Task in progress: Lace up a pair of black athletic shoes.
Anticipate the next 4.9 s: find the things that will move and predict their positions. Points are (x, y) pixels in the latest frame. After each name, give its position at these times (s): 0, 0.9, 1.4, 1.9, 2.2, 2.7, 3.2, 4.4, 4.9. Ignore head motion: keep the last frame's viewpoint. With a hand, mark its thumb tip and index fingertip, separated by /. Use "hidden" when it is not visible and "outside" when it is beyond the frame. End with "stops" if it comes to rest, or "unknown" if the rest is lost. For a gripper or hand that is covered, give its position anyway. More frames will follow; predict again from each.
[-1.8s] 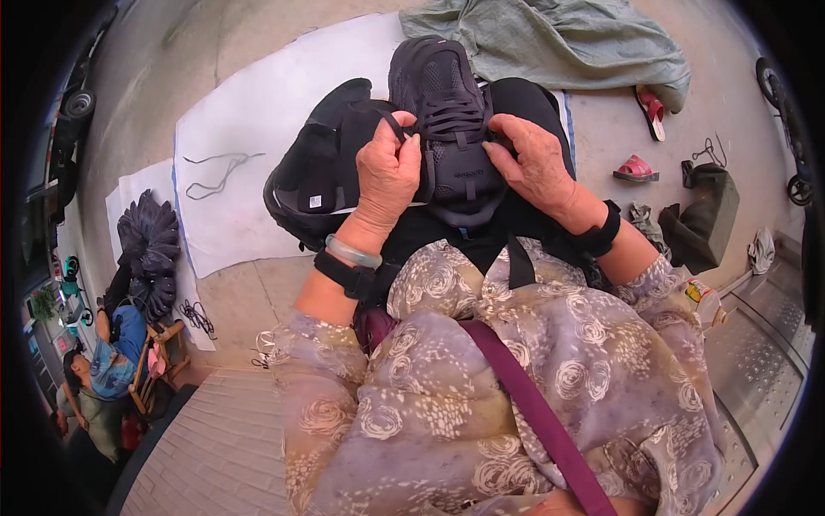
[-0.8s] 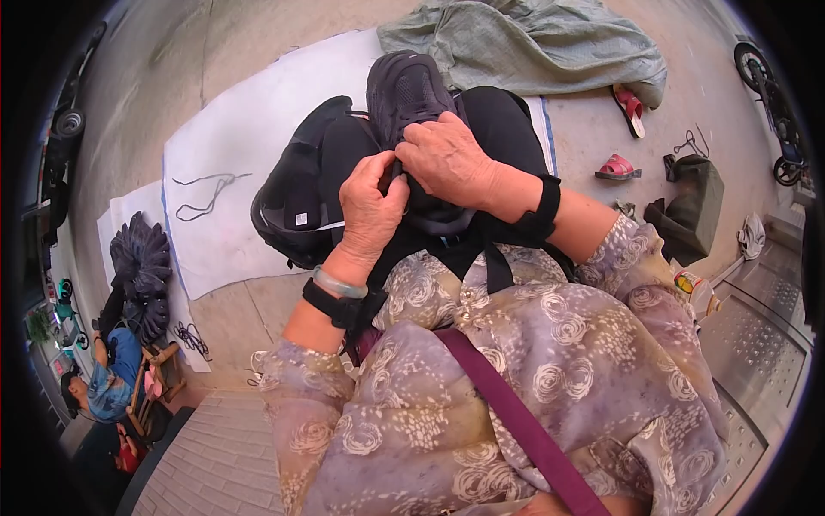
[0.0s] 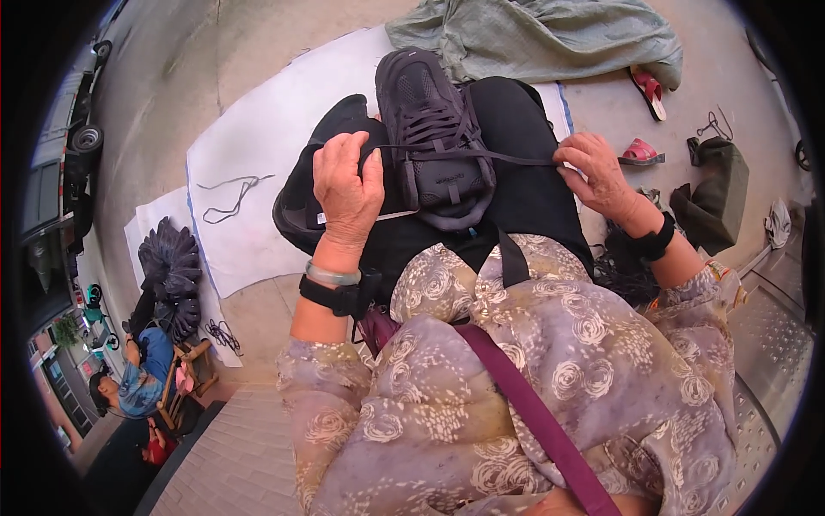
black athletic shoe: (436, 137) (432, 139) (434, 122) (435, 111) (437, 132) (438, 137) stops
left hand: (372, 153)/(364, 140) (379, 130)/(398, 149) (445, 154)/(441, 147) (453, 150)/(450, 137) (422, 172)/(418, 160) (290, 279)/(284, 282) (392, 167)/(391, 157) (374, 141)/(371, 141) (381, 157)/(380, 161)
right hand: (564, 176)/(560, 162) (593, 195)/(593, 189) (462, 185)/(464, 144) (476, 158)/(458, 138) (471, 177)/(466, 132) (468, 144)/(467, 121) (479, 152)/(482, 148) (476, 167)/(484, 156) (480, 163)/(488, 159)

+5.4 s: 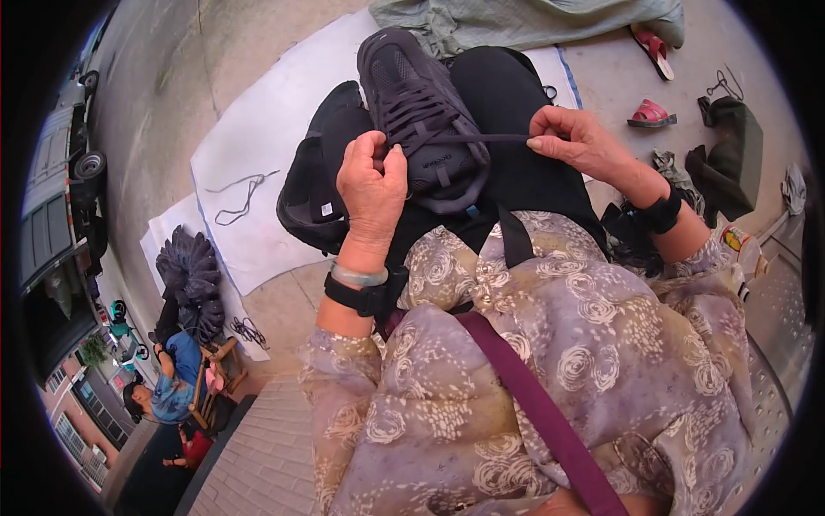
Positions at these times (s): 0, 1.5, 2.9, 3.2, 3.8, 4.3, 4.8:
left hand: (394, 149)/(386, 141) (277, 242)/(285, 250) (401, 113)/(400, 110) (403, 134)/(381, 140) (354, 111)/(351, 117) (378, 131)/(378, 138) (362, 184)/(352, 161)
right hand: (532, 144)/(540, 146) (647, 109)/(648, 121) (453, 109)/(455, 97) (464, 113)/(469, 107) (451, 90)/(454, 84) (456, 76)/(454, 73) (521, 129)/(515, 98)

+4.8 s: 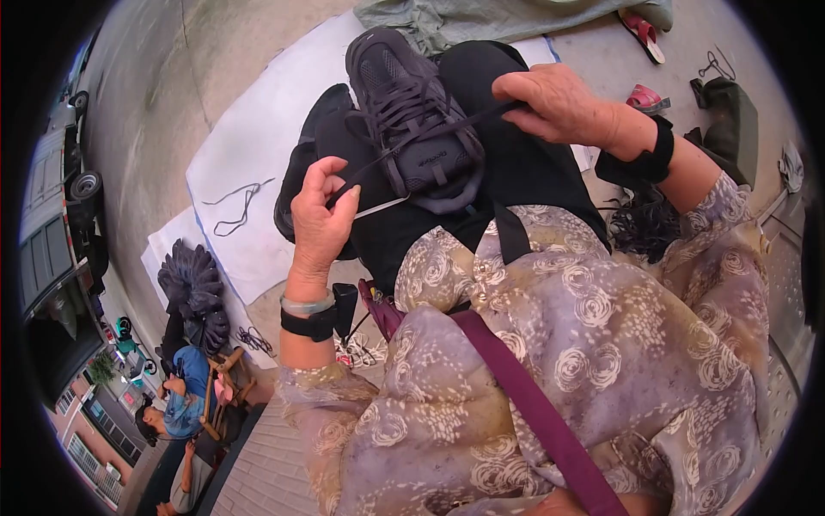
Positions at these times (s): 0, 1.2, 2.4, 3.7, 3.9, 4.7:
black shoelace: (409, 114) (407, 112) (397, 108) (410, 105) (407, 105) (406, 97)
left hand: (354, 188)/(343, 166) (362, 167)/(369, 184) (336, 173)/(343, 176) (379, 147)/(375, 145) (378, 142)/(374, 140) (418, 162)/(384, 136)
right hand: (511, 123)/(504, 92) (451, 101)/(451, 106) (438, 110)/(456, 105) (464, 112)/(476, 109) (467, 111)/(480, 108) (424, 142)/(411, 143)

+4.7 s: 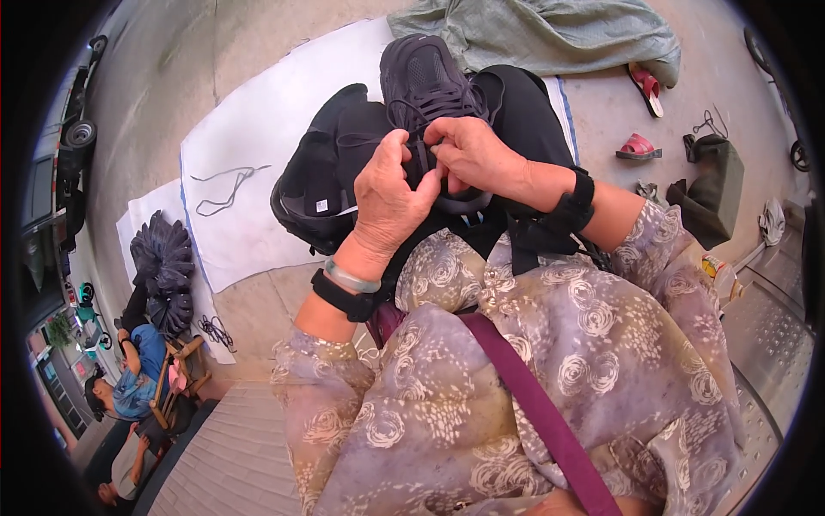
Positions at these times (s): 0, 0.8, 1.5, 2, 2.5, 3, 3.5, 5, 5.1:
left hand: (433, 168)/(408, 136) (414, 164)/(409, 147) (395, 121)/(394, 116) (407, 101)/(400, 119) (402, 113)/(401, 128) (392, 130)/(391, 137) (420, 123)/(412, 119) (366, 149)/(355, 146) (401, 143)/(389, 132)
right hand: (443, 150)/(429, 149) (473, 166)/(476, 161) (499, 133)/(499, 124) (462, 135)/(463, 127) (480, 145)/(485, 136) (480, 148)/(486, 141) (495, 137)/(501, 132) (530, 93)/(532, 79) (510, 107)/(510, 88)

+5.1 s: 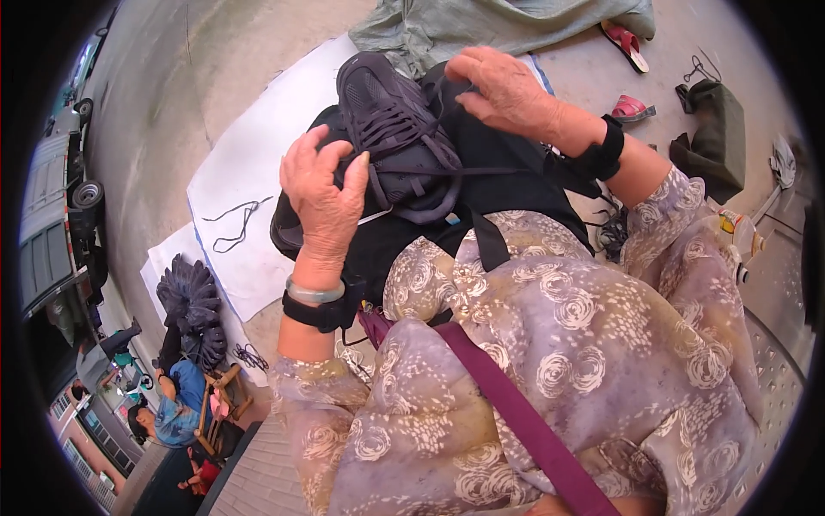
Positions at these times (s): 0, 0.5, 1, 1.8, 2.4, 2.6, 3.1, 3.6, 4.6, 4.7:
black shoelace: (393, 130) (403, 124) (392, 125) (383, 123) (386, 128) (388, 127) (389, 130) (394, 126) (376, 133) (375, 132)
left hand: (364, 162)/(351, 154) (412, 149)/(407, 140) (343, 258)/(338, 256) (270, 322)/(286, 319) (303, 244)/(303, 237) (297, 240)/(292, 224) (294, 242)/(290, 230) (296, 242)/(293, 235) (329, 189)/(340, 199) (328, 191)/(338, 199)
right hand: (464, 101)/(459, 82) (424, 151)/(427, 137) (448, 126)/(436, 108) (447, 102)/(443, 100) (470, 188)/(469, 168) (478, 172)/(480, 167) (552, 145)/(550, 142) (552, 140)/(550, 133) (422, 128)/(425, 136) (419, 129)/(423, 135)

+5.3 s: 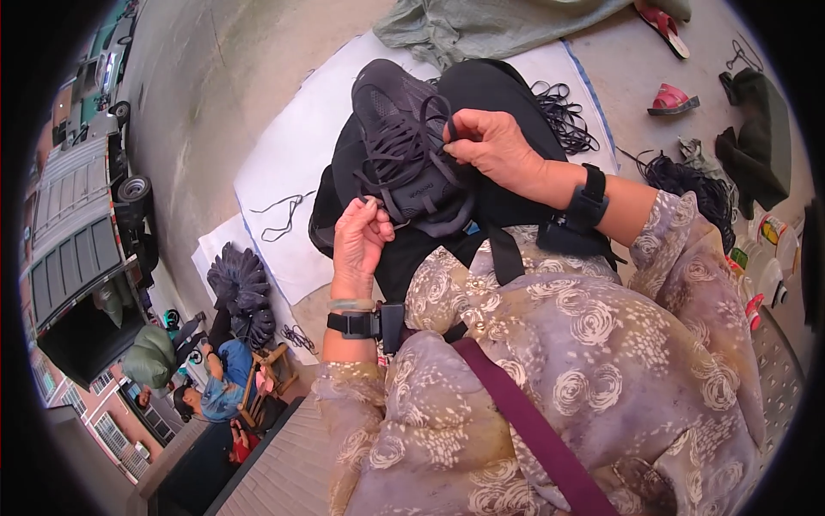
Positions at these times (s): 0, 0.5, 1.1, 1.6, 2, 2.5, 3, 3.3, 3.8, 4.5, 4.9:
black athletic shoe: (412, 147) (409, 149) (422, 134) (430, 120) (424, 126) (410, 137) (414, 132) (402, 142) (412, 137) (426, 122) (419, 135)
black shoelace: (401, 141) (410, 147) (431, 127) (448, 114) (434, 117) (418, 129) (425, 127) (403, 128) (414, 123) (434, 116) (416, 122)
left hand: (366, 204)/(370, 206) (396, 196)/(397, 195) (415, 180)/(413, 180) (428, 175)/(431, 176) (425, 173)/(427, 176) (415, 170)/(417, 172) (419, 171)/(420, 173) (401, 184)/(403, 187) (401, 172)/(403, 177) (423, 157)/(426, 171) (377, 179)/(380, 178)
right hand: (448, 149)/(448, 147) (477, 138)/(478, 136) (502, 119)/(522, 125) (525, 111)/(551, 117) (510, 118)/(535, 122) (486, 148)/(518, 150) (449, 199)/(454, 206) (437, 191)/(443, 199) (431, 181)/(436, 185) (453, 165)/(453, 165) (499, 166)/(504, 162)

